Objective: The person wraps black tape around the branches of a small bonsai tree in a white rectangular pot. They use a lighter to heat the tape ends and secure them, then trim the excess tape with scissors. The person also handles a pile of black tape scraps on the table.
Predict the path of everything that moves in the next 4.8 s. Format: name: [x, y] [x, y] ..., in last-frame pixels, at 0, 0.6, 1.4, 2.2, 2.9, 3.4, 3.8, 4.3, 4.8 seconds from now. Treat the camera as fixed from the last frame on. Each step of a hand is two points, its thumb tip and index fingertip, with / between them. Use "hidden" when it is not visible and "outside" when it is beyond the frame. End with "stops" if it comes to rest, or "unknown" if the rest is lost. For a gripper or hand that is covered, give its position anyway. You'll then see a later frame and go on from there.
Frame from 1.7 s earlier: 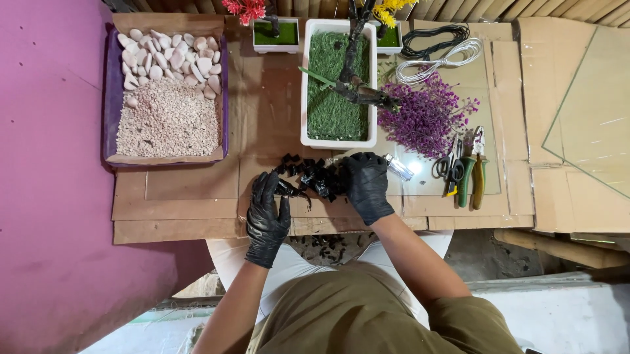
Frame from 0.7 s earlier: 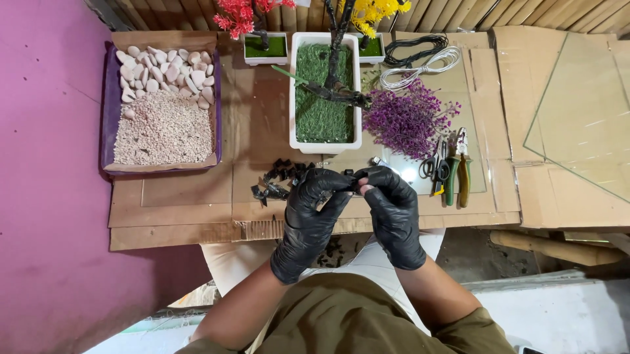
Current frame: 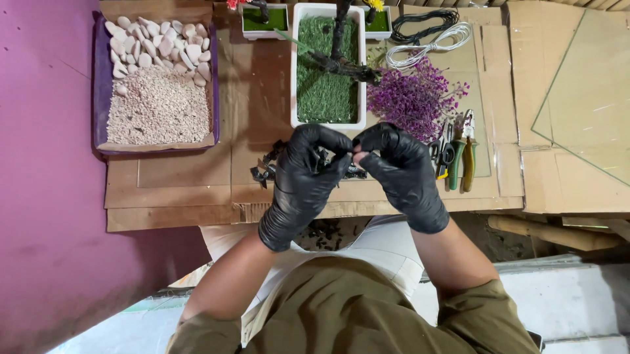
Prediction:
long black tape strip: [352, 151] [335, 162] [338, 163] [330, 152] [353, 137] [364, 134] [348, 148] [381, 146] [367, 140]
left hand: [351, 150]/[341, 135] [298, 143]/[299, 131] [305, 160]/[312, 137] [306, 158]/[315, 144] [287, 156]/[288, 156] [280, 140]/[284, 129] [307, 130]/[310, 112] [371, 153]/[373, 147] [358, 152]/[362, 142]
right hand: [350, 155]/[356, 149] [338, 174]/[340, 164] [347, 165]/[350, 163] [360, 149]/[352, 140] [420, 126]/[408, 123] [440, 128]/[433, 137] [385, 142]/[381, 140] [392, 149]/[390, 139] [369, 142]/[364, 127]

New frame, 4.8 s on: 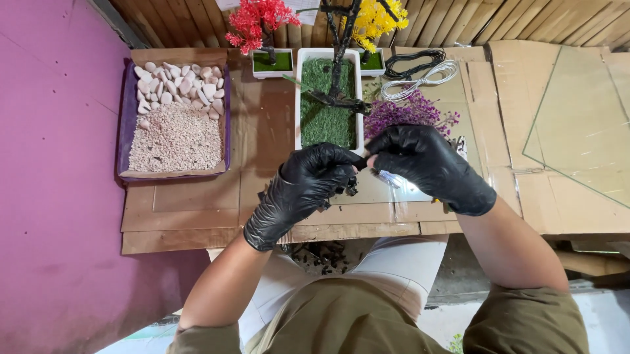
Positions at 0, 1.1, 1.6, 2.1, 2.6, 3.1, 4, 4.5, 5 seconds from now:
long black tape strip: [362, 162] [392, 147] [362, 163] [336, 158] [330, 165] [332, 171] [341, 185] [365, 151] [369, 1]
left hand: [355, 173]/[358, 163] [317, 154]/[321, 147] [327, 153]/[326, 159] [339, 150]/[332, 160] [293, 150]/[292, 156] [309, 155]/[318, 152] [320, 183]/[328, 177] [329, 161]/[329, 149] outside
right hand: [365, 164]/[360, 151] [477, 137]/[474, 142] [412, 159]/[400, 155] [341, 169]/[362, 139] [340, 172]/[336, 165] [349, 176]/[338, 173] [361, 185]/[347, 185] [418, 140]/[410, 137] [392, 22]/[394, 11]

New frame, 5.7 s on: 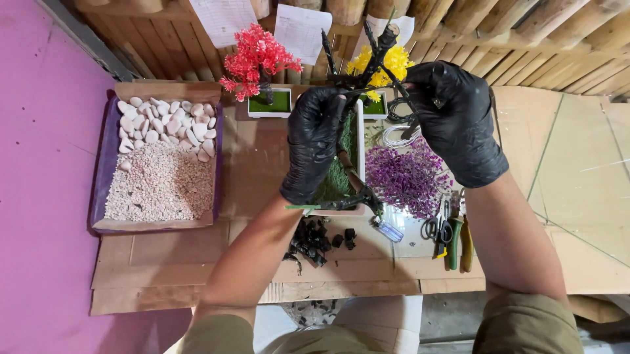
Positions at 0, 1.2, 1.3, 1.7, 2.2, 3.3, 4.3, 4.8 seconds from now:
long black tape strip: [384, 88] [388, 78] [389, 76] [388, 70] [377, 67] [348, 77] [351, 95] [348, 104]
left hand: [340, 99]/[340, 95] [353, 89]/[356, 83] [355, 89]/[356, 83] [357, 90]/[353, 79] [355, 83]/[351, 72] [358, 80]/[349, 47] [355, 82]/[354, 74] [356, 82]/[352, 78]
right hand: [407, 81]/[406, 78] [422, 63]/[421, 69] [422, 60]/[422, 67] [418, 47]/[419, 51] [411, 38]/[400, 23] [334, 68]/[319, 57] [337, 121]/[331, 113] [337, 127]/[334, 138]

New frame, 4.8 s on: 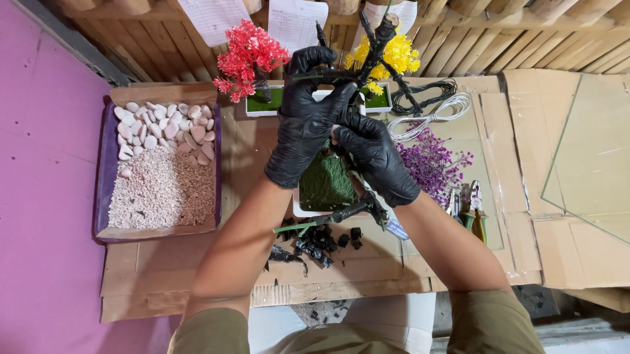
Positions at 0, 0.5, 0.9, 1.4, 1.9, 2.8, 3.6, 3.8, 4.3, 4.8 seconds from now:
long black tape strip: [345, 103] [352, 109] [363, 101] [354, 84] [353, 92] [346, 89] [354, 73] [350, 73] [362, 65] [378, 63]
left hand: [352, 79]/[347, 75] [351, 81]/[348, 68] [351, 82]/[346, 68] [356, 80]/[352, 75] [359, 63]/[352, 55] [358, 66]/[363, 55] [352, 59]/[359, 48] [349, 63]/[354, 54] stops
right hand: [333, 128]/[331, 141] [356, 132]/[351, 124] [377, 115]/[365, 109] [366, 105]/[353, 67] [341, 96]/[341, 70] [406, 86]/[404, 59] [372, 76]/[371, 77] [412, 56]/[408, 50] [367, 65]/[363, 56] [378, 69]/[377, 55]

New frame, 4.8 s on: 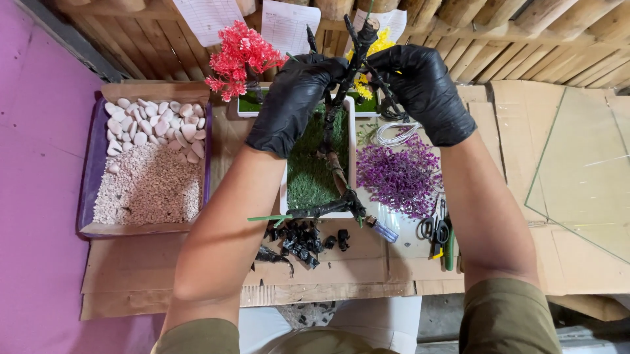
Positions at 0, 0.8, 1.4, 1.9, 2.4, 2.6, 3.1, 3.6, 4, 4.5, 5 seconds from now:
long black tape strip: [366, 69] [360, 92] [340, 92] [333, 99] [320, 77] [319, 76] [314, 67] [321, 73] [329, 77] [333, 72] [367, 70]
left hand: [339, 64]/[341, 61] [327, 61]/[337, 60] [343, 90]/[345, 97] [327, 98]/[324, 108] [303, 76]/[305, 65] [294, 62]/[306, 51] [296, 55]/[300, 49] [311, 64]/[316, 60] [332, 69]/[332, 64] [340, 68]/[340, 69] [321, 79]/[323, 51]
right hand: [367, 75]/[366, 62] [371, 118]/[366, 107] [339, 116]/[342, 113] [339, 126]/[339, 118] [346, 83]/[341, 73] [345, 86]/[343, 69] [347, 84]/[343, 71] [348, 84]/[347, 73] [361, 76]/[344, 66] [356, 50]/[344, 50] [364, 80]/[357, 70]

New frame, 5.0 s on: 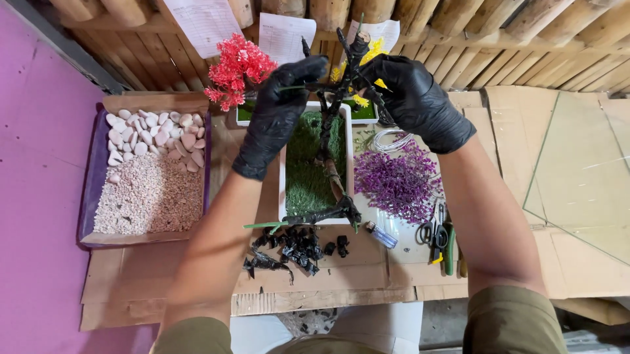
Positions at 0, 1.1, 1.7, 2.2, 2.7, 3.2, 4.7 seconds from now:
long black tape strip: [360, 79] [334, 109] [328, 103] [327, 96] [325, 81] [306, 74] [334, 99]
left hand: [316, 88]/[318, 62] [319, 90]/[321, 87] [336, 98]/[336, 99] [307, 90]/[316, 78] [326, 52]/[315, 50] [294, 39]/[310, 42] [305, 57]/[337, 76]
right hand: [358, 88]/[350, 80] [337, 121]/[342, 117] [327, 127]/[328, 123] [355, 110]/[351, 108] [367, 69]/[366, 64] [336, 69]/[333, 72] [348, 108]/[352, 103]

